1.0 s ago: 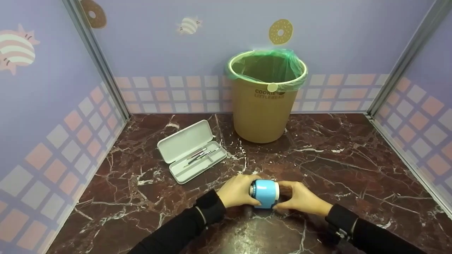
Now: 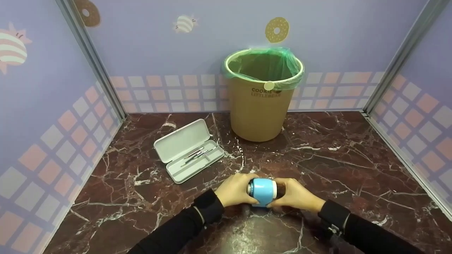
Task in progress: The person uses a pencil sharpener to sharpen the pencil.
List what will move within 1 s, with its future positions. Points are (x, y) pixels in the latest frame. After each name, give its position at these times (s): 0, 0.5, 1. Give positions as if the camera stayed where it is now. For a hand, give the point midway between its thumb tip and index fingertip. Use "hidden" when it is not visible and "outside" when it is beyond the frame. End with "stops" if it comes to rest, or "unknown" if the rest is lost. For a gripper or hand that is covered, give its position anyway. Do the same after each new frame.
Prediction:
blue pencil sharpener: (263, 192) (263, 192) (274, 177)
left hand: (257, 189) (257, 189) (253, 172)
right hand: (262, 192) (261, 191) (273, 181)

